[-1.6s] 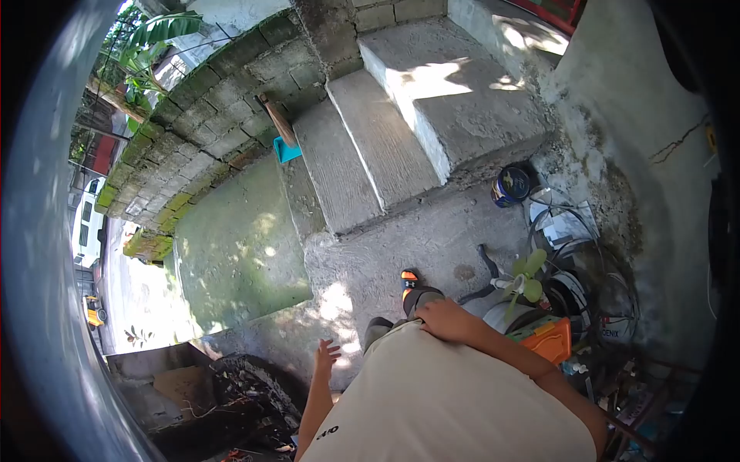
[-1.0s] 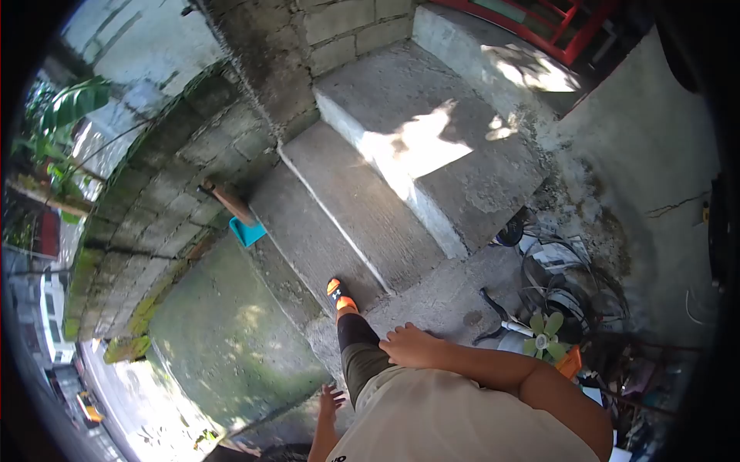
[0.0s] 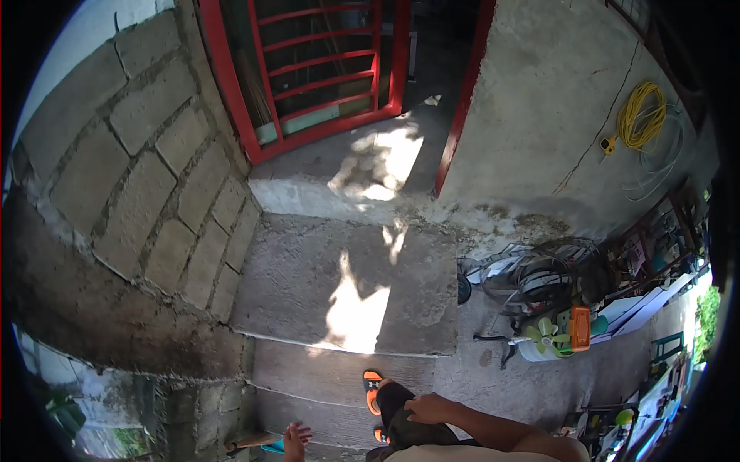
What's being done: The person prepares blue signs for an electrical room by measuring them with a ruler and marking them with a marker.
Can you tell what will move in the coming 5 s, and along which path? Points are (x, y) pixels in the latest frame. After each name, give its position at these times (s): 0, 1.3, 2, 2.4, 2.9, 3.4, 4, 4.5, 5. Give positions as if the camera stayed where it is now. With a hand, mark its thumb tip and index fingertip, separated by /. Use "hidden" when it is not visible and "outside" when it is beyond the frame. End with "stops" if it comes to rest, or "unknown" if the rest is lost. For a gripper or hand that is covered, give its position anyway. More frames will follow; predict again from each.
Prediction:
red metal gate: (312, 67) (312, 67) (312, 67) (312, 67) (312, 67) outside outside outside outside
left hand: (293, 427)/(302, 423) (271, 292)/(281, 303) (268, 216)/(275, 232) (278, 125)/(277, 135) outside outside outside outside outside
right hand: (408, 420)/(408, 410) (385, 312)/(393, 305) (429, 138)/(433, 144) (393, 67)/(402, 72) (407, 51)/(415, 56) (382, 10)/(385, 16) outside outside (433, 4)/(433, 9)

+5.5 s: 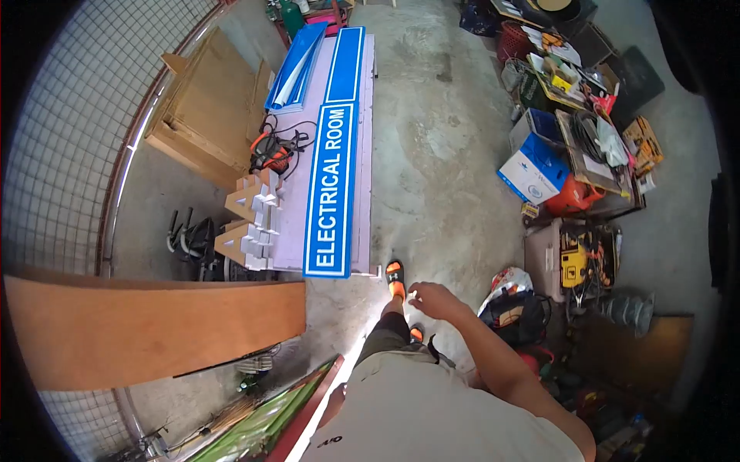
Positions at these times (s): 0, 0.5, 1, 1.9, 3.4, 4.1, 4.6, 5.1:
left hand: (341, 374)/(344, 371) (341, 226)/(339, 224) (375, 174)/(368, 178) (313, 81)/(301, 82) (291, 92)/(270, 89) (299, 93)/(273, 99) (298, 94)/(273, 101) (291, 93)/(278, 94)
right hand: (411, 303)/(411, 293) (499, 230)/(496, 236) (485, 118)/(485, 122) (365, 52)/(364, 52) (312, 63)/(301, 64) (314, 62)/(307, 65) (315, 61)/(309, 65) (305, 58)/(303, 59)

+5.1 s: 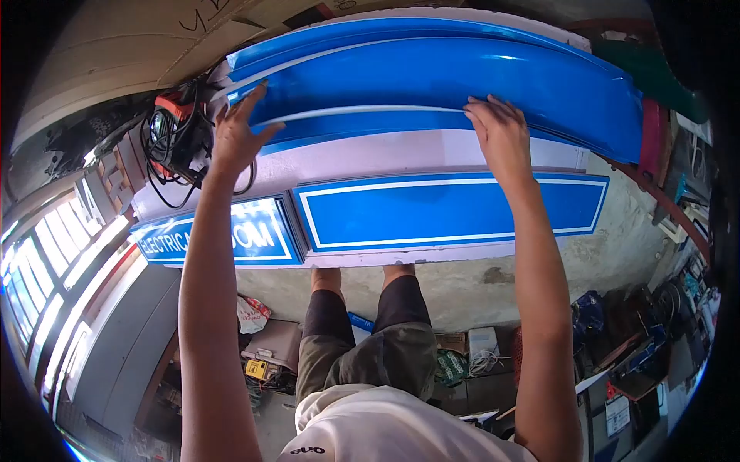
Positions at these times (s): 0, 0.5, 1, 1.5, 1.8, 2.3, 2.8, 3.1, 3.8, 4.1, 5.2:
bunch of long blue vinyl sheets: (422, 79) (417, 31) (391, 23) (422, 84) (420, 79) (443, 34) (426, 63) (452, 90) (474, 69) stops
left hand: (276, 123)/(267, 84) (211, 61)/(213, 30) (215, 75)/(220, 49) (296, 141)/(290, 105) (281, 132)/(283, 102) (226, 63)/(242, 31) (252, 91)/(262, 74) (270, 161)/(280, 130) (278, 332)/(276, 315) (249, 340)/(248, 323) (276, 366)/(274, 355)
right hand: (472, 114)/(471, 107) (519, 84)/(514, 73) (520, 94)/(514, 81) (460, 131)/(461, 97) (459, 128)/(455, 99) (489, 107)/(494, 97) (483, 119)/(488, 106) (463, 147)/(465, 127) (439, 312)/(439, 308) (423, 337)/(424, 332) (412, 396)/(414, 391)

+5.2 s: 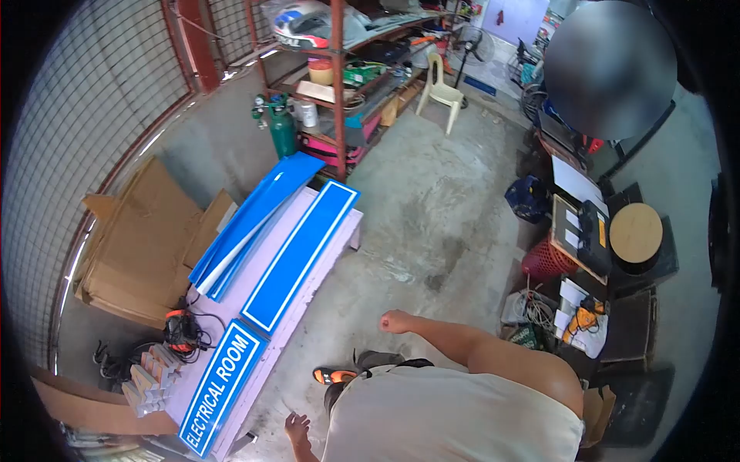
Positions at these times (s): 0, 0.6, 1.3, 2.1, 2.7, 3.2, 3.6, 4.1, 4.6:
left hand: (296, 416)/(293, 413) (333, 445)/(329, 441) outside outside outside outside stops
right hand: (382, 329)/(383, 328) (394, 338)/(394, 336) (341, 417)/(340, 414) (329, 386)/(331, 385) (321, 375)/(323, 373) (325, 371)/(327, 369) stops

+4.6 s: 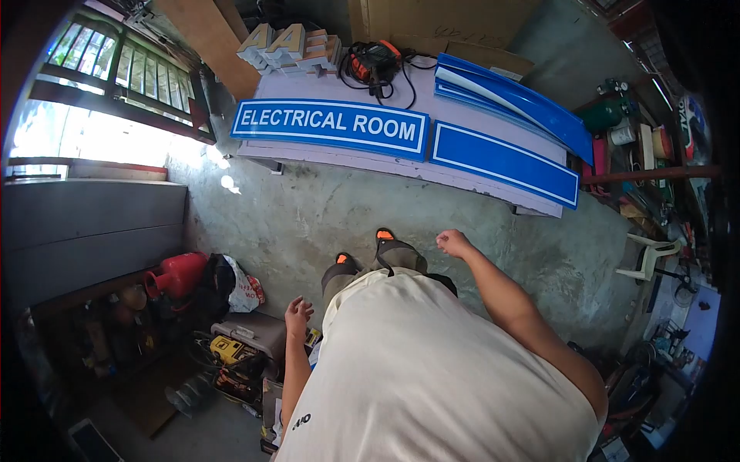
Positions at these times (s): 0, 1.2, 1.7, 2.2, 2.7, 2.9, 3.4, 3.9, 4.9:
left hand: (303, 301)/(302, 297) (227, 294)/(228, 290) (240, 308)/(243, 307) (241, 299)/(245, 300) (197, 321)/(201, 323) (236, 288)/(243, 287) (210, 272)/(217, 272) (98, 260)/(99, 260) (32, 215)/(34, 209)
right hand: (437, 241)/(437, 241) (335, 238)/(337, 237) (293, 203)/(297, 203) (200, 172)/(205, 171) (171, 221)/(176, 219) (162, 208)/(166, 206) (165, 208)/(168, 207) (168, 174)/(172, 172) (166, 153)/(171, 153)

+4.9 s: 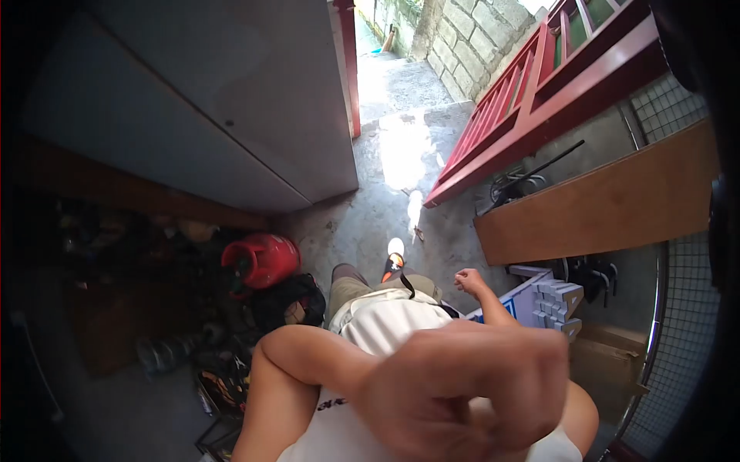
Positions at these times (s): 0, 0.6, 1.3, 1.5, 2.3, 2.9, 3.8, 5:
left hand: outside/(445, 448) (457, 20)/(478, 55) (476, 98)/(470, 101) (434, 106)/(427, 108) (400, 38)/(396, 42) (386, 29)/(383, 33) (327, 42)/(328, 46) (291, 51)/(291, 54)
right hand: (454, 276)/(453, 277) (434, 257)/(433, 259) (461, 133)/(459, 134) (465, 116)/(462, 116) (498, 101)/(499, 106) (487, 79)/(488, 83) (395, 17)/(397, 19) (316, 18)/(316, 19)

